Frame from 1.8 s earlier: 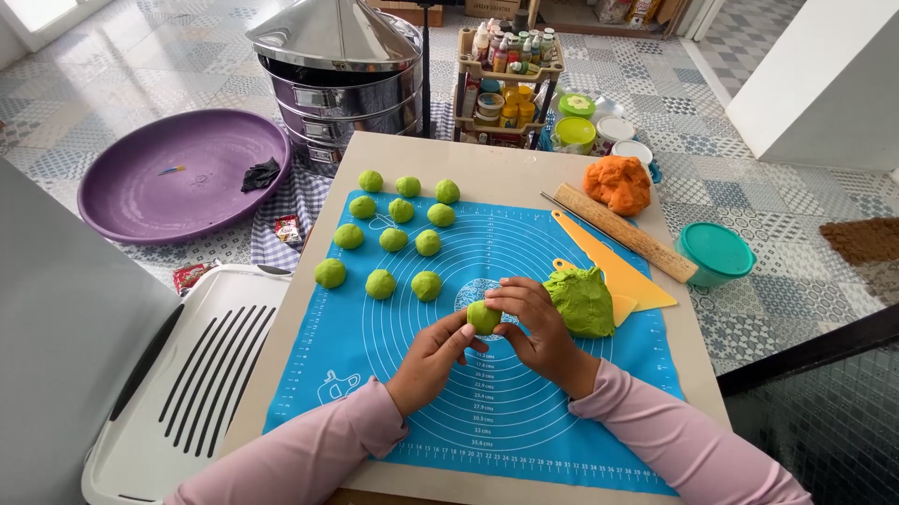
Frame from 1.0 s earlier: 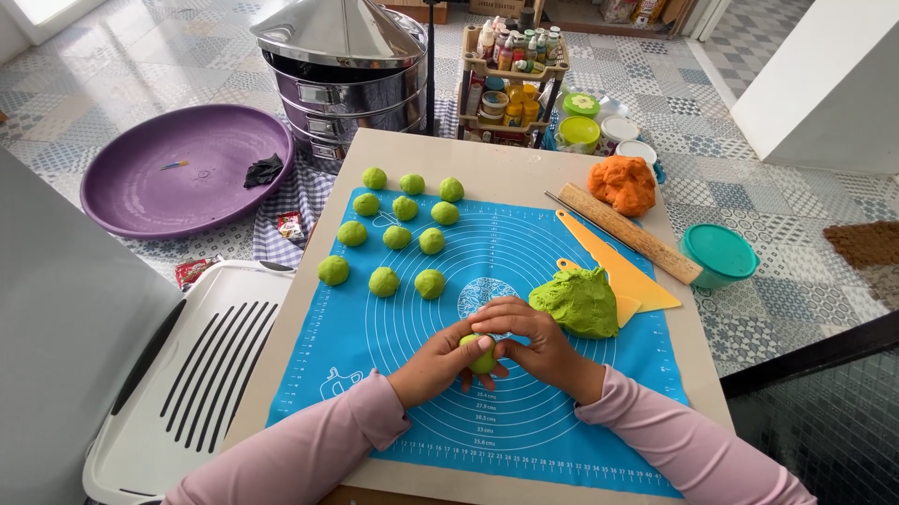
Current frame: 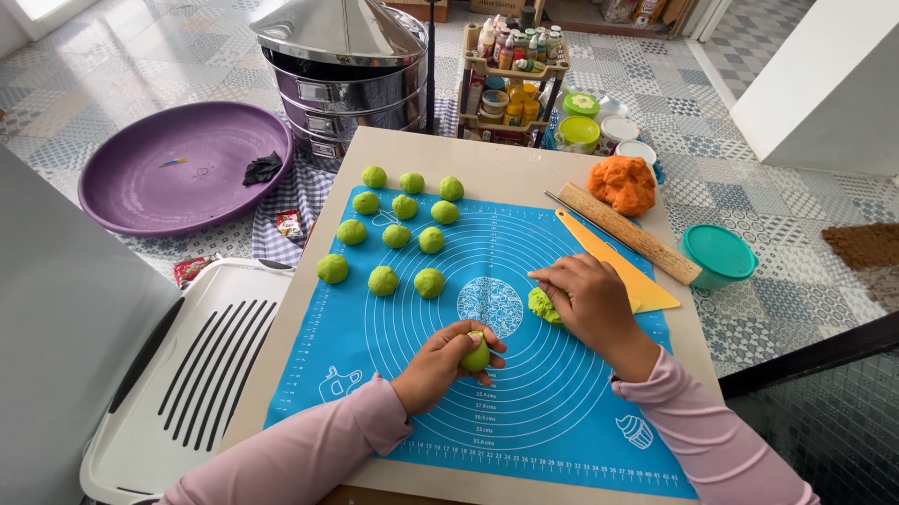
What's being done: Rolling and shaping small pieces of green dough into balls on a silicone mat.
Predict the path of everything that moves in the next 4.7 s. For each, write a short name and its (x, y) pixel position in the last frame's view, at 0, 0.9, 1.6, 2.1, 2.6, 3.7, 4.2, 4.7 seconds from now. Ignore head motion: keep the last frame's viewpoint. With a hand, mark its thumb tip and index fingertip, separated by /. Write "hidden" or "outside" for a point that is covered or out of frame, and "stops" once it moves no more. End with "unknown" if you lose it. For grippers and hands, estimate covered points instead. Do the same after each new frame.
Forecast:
small green dough ball: (475, 352) (465, 350) (531, 359) (495, 355) (474, 338) (500, 197) stops
left hand: (478, 336)/(496, 342) (464, 316)/(486, 327) (438, 314)/(537, 351) (478, 333)/(517, 326) (455, 308)/(505, 320) (429, 347)/(445, 333) (431, 356)/(446, 339) (547, 362)/(539, 284)
right hand: (542, 286)/(532, 273) (533, 288)/(531, 268) (497, 378)/(500, 359) (505, 392)/(471, 347) (477, 358)/(470, 320) (504, 208)/(497, 192) (520, 247)/(516, 241) (543, 283)/(561, 302)

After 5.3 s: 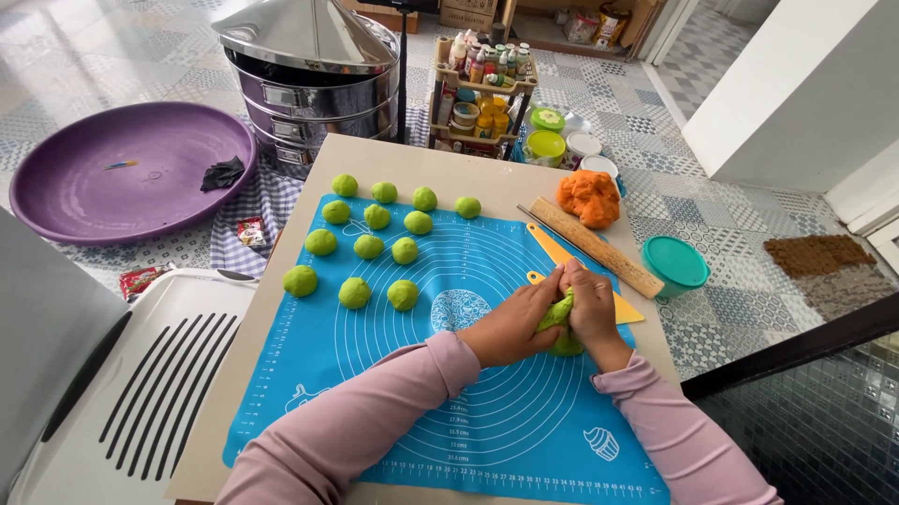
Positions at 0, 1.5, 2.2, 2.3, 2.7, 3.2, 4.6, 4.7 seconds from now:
small green dough ball: hidden (646, 330) (553, 343) (565, 327) hidden hidden (490, 287) (490, 292)
large green dough lump: (560, 325) (550, 345) (547, 334) stops
left hand: (567, 331)/(565, 265) (563, 361)/(563, 305) (570, 391)/(564, 280) (539, 402)/(568, 287) (544, 327)/(571, 335) (557, 365)/(510, 346) (494, 289)/(491, 250) (493, 294)/(504, 265)
right hand: (574, 261)/(570, 302) (678, 300)/(655, 318) (559, 324)/(555, 344) (577, 336)/(556, 326) (537, 336)/(532, 302) (555, 286)/(549, 254) (492, 332)/(511, 272) (494, 332)/(510, 272)

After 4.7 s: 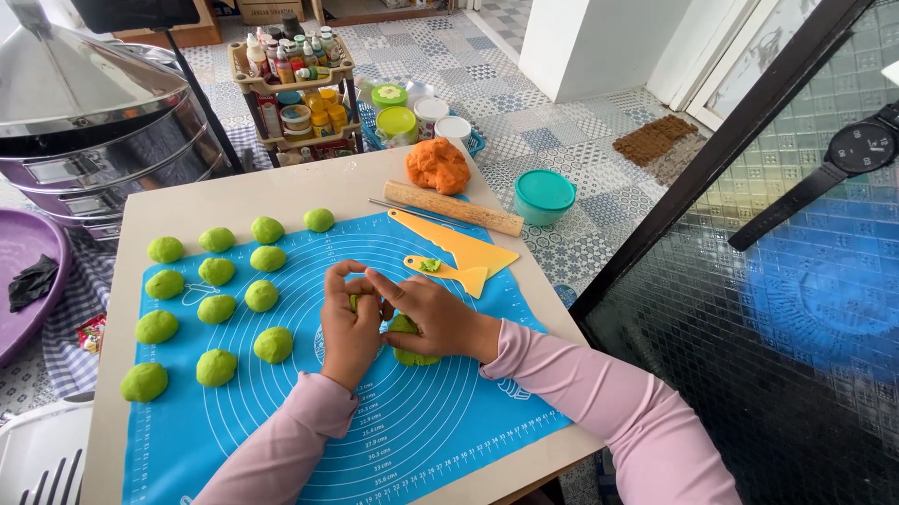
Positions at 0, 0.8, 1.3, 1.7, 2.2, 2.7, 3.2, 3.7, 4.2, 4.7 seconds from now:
small green dough ball: (360, 302) (381, 313) (360, 385) (335, 381) (362, 384) (363, 385) (347, 383) (368, 393) (343, 377) (333, 373)
large green dough lump: (413, 339) (413, 339) (413, 339) (413, 339) (413, 339) (413, 339) (413, 339) (413, 339) (413, 339) (391, 350)
left hand: (366, 301)/(364, 269) (406, 315)/(370, 268) (372, 395)/(387, 375) (344, 378)/(349, 388) (365, 385)/(375, 401) (376, 389)/(388, 374) (347, 378)/(367, 356) (359, 392)/(393, 371) (345, 379)/(360, 362) (331, 359)/(350, 350)
right hand: (380, 338)/(369, 275) (380, 319)/(369, 299) (361, 379)/(351, 382) (355, 419)/(311, 347) (359, 415)/(328, 392) (384, 412)/(329, 371) (347, 407)/(314, 369) (357, 403)/(341, 393) (354, 396)/(332, 336) (372, 302)/(409, 308)

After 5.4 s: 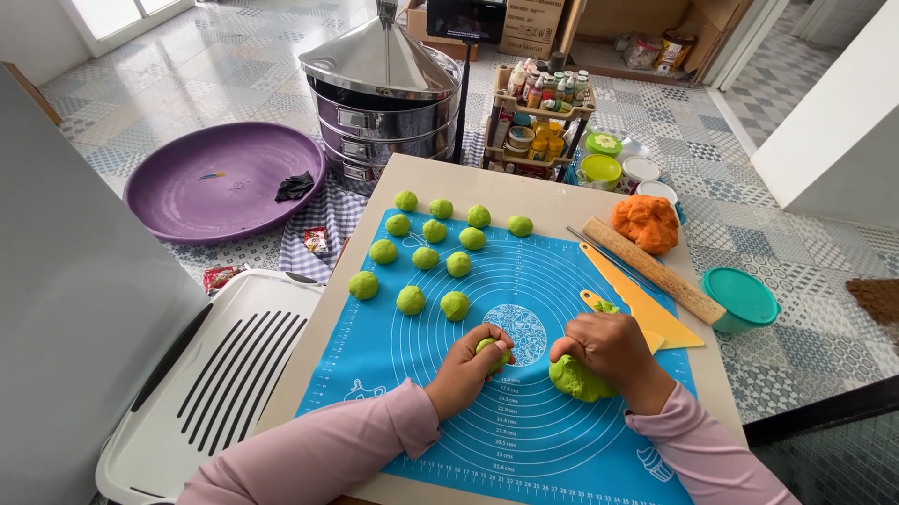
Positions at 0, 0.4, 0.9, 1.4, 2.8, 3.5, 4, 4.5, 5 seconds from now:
small green dough ball: (493, 352) (506, 377) (537, 418) (510, 369) (492, 370) (508, 378) (519, 385) (512, 374) (520, 382)
large green dough lump: (584, 369) (587, 367) (598, 344) stops
left hand: (503, 342)/(512, 348) (530, 384)/(544, 369) (554, 437)/(567, 393) (511, 346)/(532, 335) (493, 343)/(510, 353) (518, 371)/(561, 371) (515, 365)/(529, 372) (524, 369)/(535, 361) (516, 394)/(501, 312)
right hand: (547, 358)/(589, 351) (551, 360)/(592, 357) (658, 315)/(643, 349) (521, 360)/(524, 331) (511, 409)/(500, 352) (602, 390)/(583, 389) (514, 400)/(509, 370) (520, 408)/(522, 329) (519, 376)/(505, 365)

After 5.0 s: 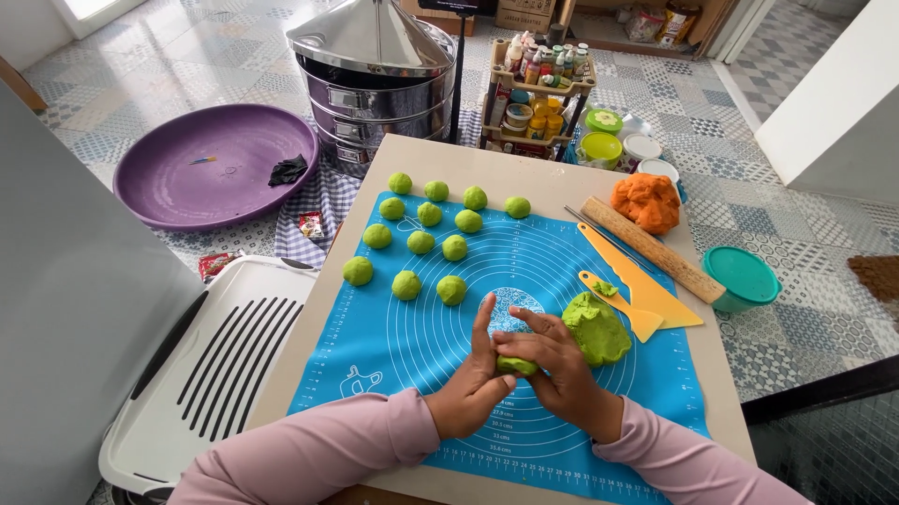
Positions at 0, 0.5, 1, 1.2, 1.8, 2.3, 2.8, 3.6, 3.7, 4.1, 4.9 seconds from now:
left hand: (512, 379)/(495, 297) (517, 355)/(520, 306) (530, 369)/(539, 336) (526, 363)/(526, 317) (514, 361)/(532, 322) (544, 394)/(533, 322) (503, 346)/(519, 339) (528, 371)/(524, 316) (520, 362)/(534, 336) (520, 366)/(516, 318) (520, 359)/(519, 307)
right hand: (515, 361)/(500, 350) (514, 410)/(502, 333) (532, 355)/(514, 334) (535, 363)/(509, 325) (515, 370)/(506, 337) (531, 356)/(519, 360) (519, 372)/(499, 331) (548, 356)/(495, 355) (544, 345)/(489, 340) (503, 373)/(487, 357) (509, 365)/(494, 341)

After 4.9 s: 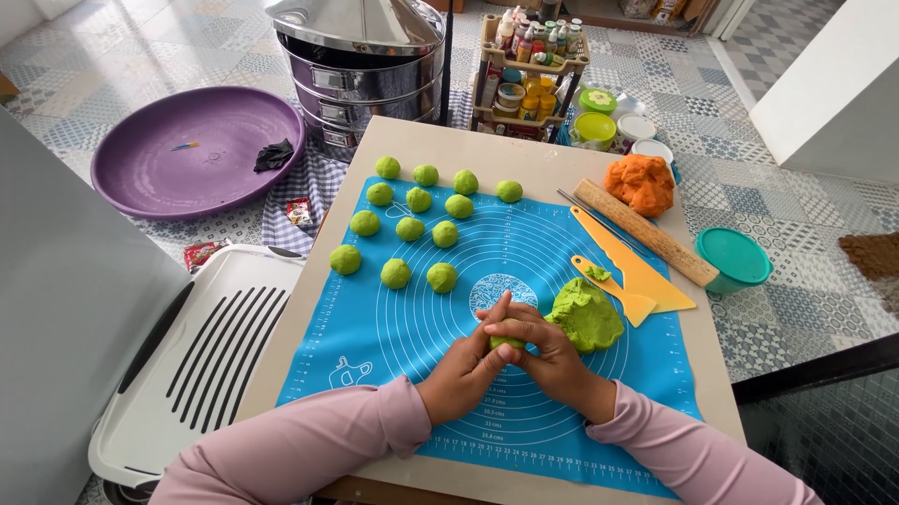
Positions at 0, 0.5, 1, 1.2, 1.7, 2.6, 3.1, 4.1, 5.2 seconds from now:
small green dough ball: (506, 342) (494, 331) (508, 349) (508, 350) (504, 351) (501, 346) (503, 324) (502, 357) (495, 323)
left hand: (511, 346)/(511, 293) (485, 315)/(493, 286) (516, 349)/(529, 340) (515, 351)/(530, 340) (506, 366)/(520, 327) (469, 323)/(512, 304) (489, 317)/(507, 308) (516, 372)/(527, 367) (491, 320)/(501, 301)
right hand: (500, 352)/(485, 328) (503, 349)/(491, 305) (510, 347)/(502, 343) (532, 364)/(514, 305) (496, 368)/(476, 333) (504, 343)/(486, 320) (501, 343)/(497, 287) (495, 356)/(481, 350) (517, 346)/(489, 300)

